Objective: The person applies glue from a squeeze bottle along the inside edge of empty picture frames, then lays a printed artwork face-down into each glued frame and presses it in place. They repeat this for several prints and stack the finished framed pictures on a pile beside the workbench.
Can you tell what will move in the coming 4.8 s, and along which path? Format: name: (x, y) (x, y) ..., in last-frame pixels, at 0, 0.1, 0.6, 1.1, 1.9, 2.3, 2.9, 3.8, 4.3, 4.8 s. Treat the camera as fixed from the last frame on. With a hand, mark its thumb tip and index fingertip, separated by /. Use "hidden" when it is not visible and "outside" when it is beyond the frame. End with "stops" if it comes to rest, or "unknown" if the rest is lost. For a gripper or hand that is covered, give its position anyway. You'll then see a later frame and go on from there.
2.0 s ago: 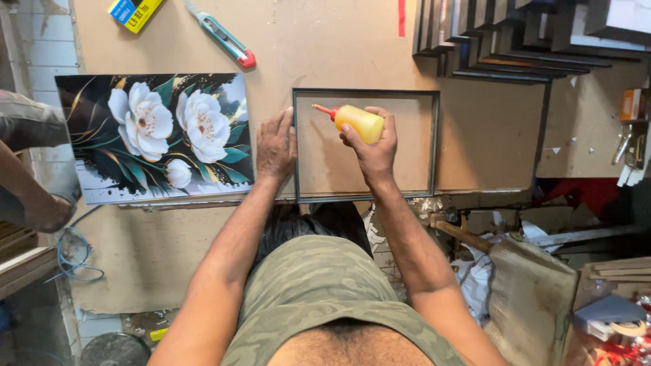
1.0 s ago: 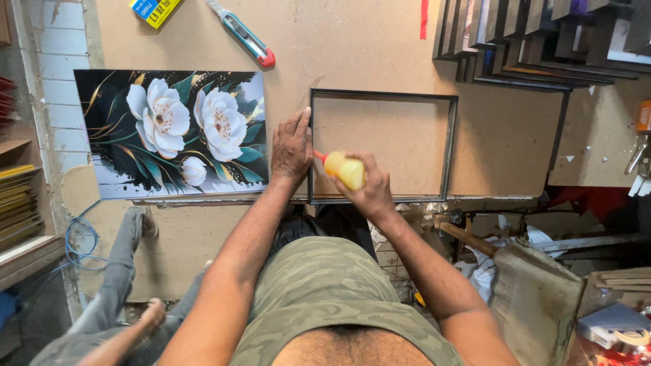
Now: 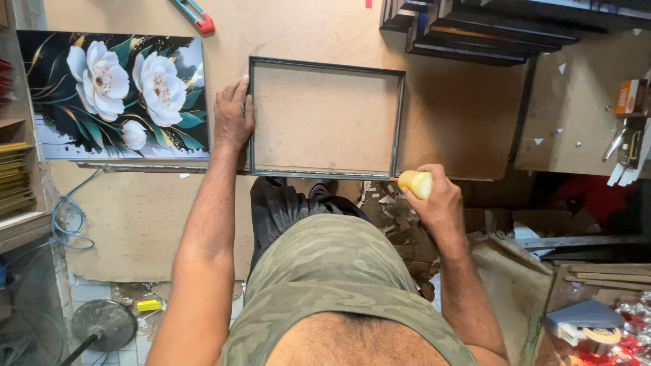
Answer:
yellow glue bottle with red nozzle: (414, 184) (427, 178) (453, 137) (450, 122) stops
white flower print: (118, 97) (118, 97) (118, 97) (118, 97) (112, 94) (99, 86) (282, 115) (320, 119) stops
left hand: (251, 95)/(246, 71) (247, 93)/(242, 68) (211, 138)/(194, 124) (74, 145)/(40, 138) (69, 143)/(25, 130) (43, 133)/(31, 127) (207, 161)/(200, 133) (252, 162)/(244, 140) (253, 165)/(244, 149) (254, 161)/(245, 149)
right hand: (405, 186)/(426, 170) (416, 181)/(437, 168) (449, 141)/(482, 121) (407, 140)/(426, 131) (173, 140)/(198, 125) (154, 137)/(162, 115) (353, 163)/(363, 140) (388, 157)/(395, 134) (385, 165)/(394, 153) (385, 162)/(393, 150)

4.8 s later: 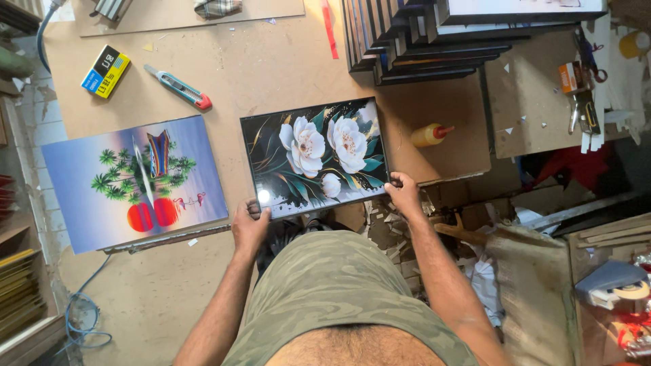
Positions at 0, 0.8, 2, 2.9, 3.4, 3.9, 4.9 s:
black rectangular picture frame: (316, 158) (350, 44) outside hidden hidden hidden hidden
white flower print: (316, 158) (349, 44) outside hidden hidden hidden hidden
left hand: (267, 208)/(256, 200) (239, 168)/(231, 131) (523, 244)/(550, 198) outside outside outside outside
right hand: (382, 181)/(387, 169) (482, 145)/(486, 119) (490, 171)/(539, 153) outside outside outside outside

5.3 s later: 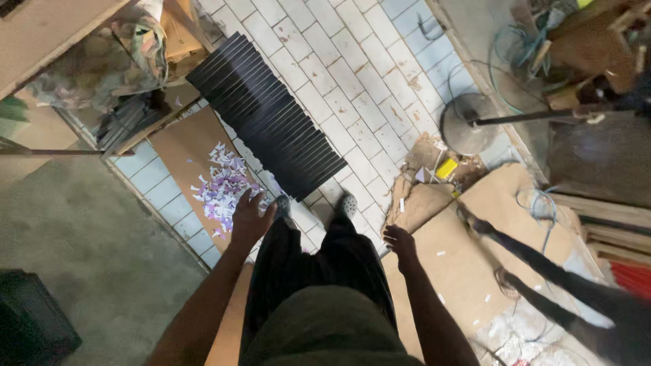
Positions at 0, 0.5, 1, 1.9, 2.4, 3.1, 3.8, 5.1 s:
bunch of black picture frames: (303, 161) (305, 176) (317, 188) (351, 256) (450, 321) outside outside outside
left hand: (284, 193)/(267, 176) (321, 118)/(300, 99) (331, 131)/(308, 112) (395, 249)/(382, 231) outside outside outside outside
right hand: (391, 210)/(379, 208) (329, 139)/(322, 141) (352, 141)/(328, 139) (448, 262)/(422, 248) outside outside outside outside

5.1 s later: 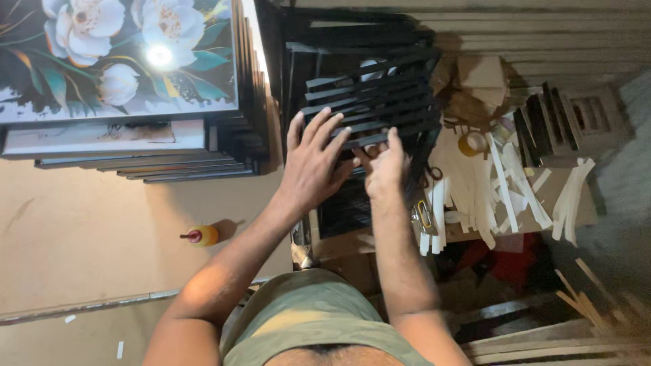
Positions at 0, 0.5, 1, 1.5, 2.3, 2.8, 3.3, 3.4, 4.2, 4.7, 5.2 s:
yellow glue bottle with red nozzle: (202, 236) (202, 236) (202, 236) (199, 237) (25, 248) outside outside (19, 233) (82, 294) (88, 329) outside
bunch of black picture frames: (364, 127) (350, 186) stops
black rectangular picture frame: (351, 153) (381, 214) outside (77, 265) (72, 263) stops
left hand: (356, 161)/(347, 127) (284, 243)/(285, 219) outside outside (7, 265)/outside (3, 266)/outside (5, 266)/outside (4, 266)/outside (14, 265)/(4, 241) (15, 264)/(5, 240) outside
right hand: (396, 127)/(376, 124) (410, 253)/(378, 211) (246, 274)/(250, 264) (190, 241)/(205, 221) (23, 253)/(57, 232) outside outside/(3, 223) (39, 234)/(50, 219) (111, 298)/(116, 278) (118, 332)/(130, 312) (7, 253)/(32, 234)

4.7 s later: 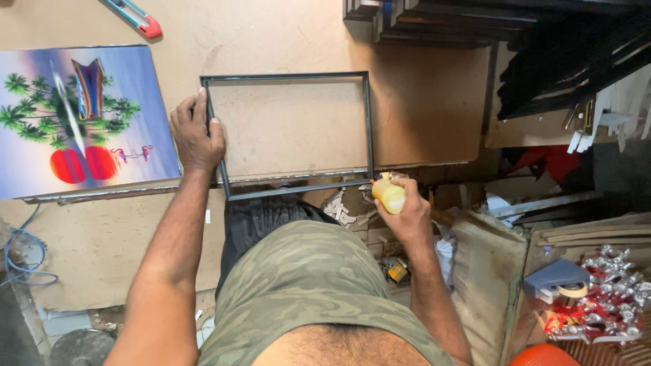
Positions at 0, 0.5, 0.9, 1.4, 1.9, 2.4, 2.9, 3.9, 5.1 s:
yellow glue bottle with red nozzle: (388, 194) (265, 103) (224, 91) (227, 214) (340, 181) (400, 181) (416, 128) (407, 120) (407, 120)
left hand: (215, 123)/(202, 91) (204, 114)/(194, 86) (203, 114)/(190, 81) (204, 113)/(192, 82) (209, 117)/(195, 85) (204, 107)/(191, 77) (151, 175)/(127, 162) (2, 178)/outside outside
right hand: (376, 199)/(397, 182) (258, 107)/(277, 86) (214, 96)/(232, 73) (231, 225)/(223, 195) (332, 187)/(347, 166) (389, 188)/(408, 170) (410, 128)/(444, 107) (141, 176)/(160, 160) (158, 163)/(178, 163)

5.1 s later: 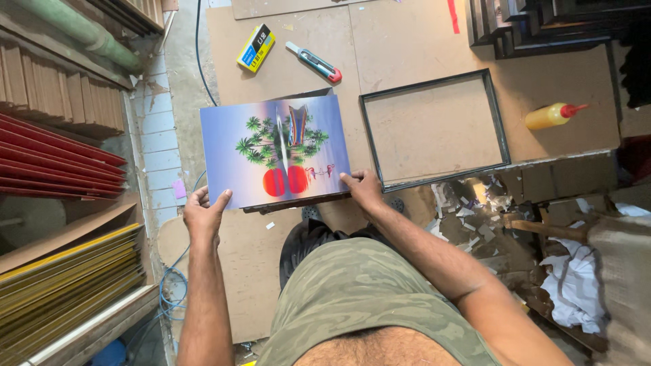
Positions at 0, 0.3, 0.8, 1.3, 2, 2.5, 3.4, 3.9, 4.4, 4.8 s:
palm tree sunset print: (276, 151) (304, 136) (369, 104) (375, 99) (388, 102) (327, 115) (425, 144) (427, 136) stops
black and blue mountain print: hidden hidden hidden hidden (284, 148) (264, 156) stops
left hand: (229, 191)/(212, 185) (303, 217)/(269, 178) (389, 201)/(393, 176) (399, 194)/(401, 179) (240, 158)/(227, 146) (315, 140)/(293, 109) (377, 166)/(365, 151) (379, 161)/(369, 143) (380, 170)/(360, 153) (380, 187)/(367, 176)
right hand: (342, 176)/(351, 177) (346, 184)/(346, 172) (400, 201)/(402, 190) (400, 195)/(407, 190) (425, 181)/(439, 174) (378, 197)/(394, 181) (501, 150)/(501, 129) (503, 140)/(505, 117) (507, 150)/(514, 131) (501, 157)/(504, 146)

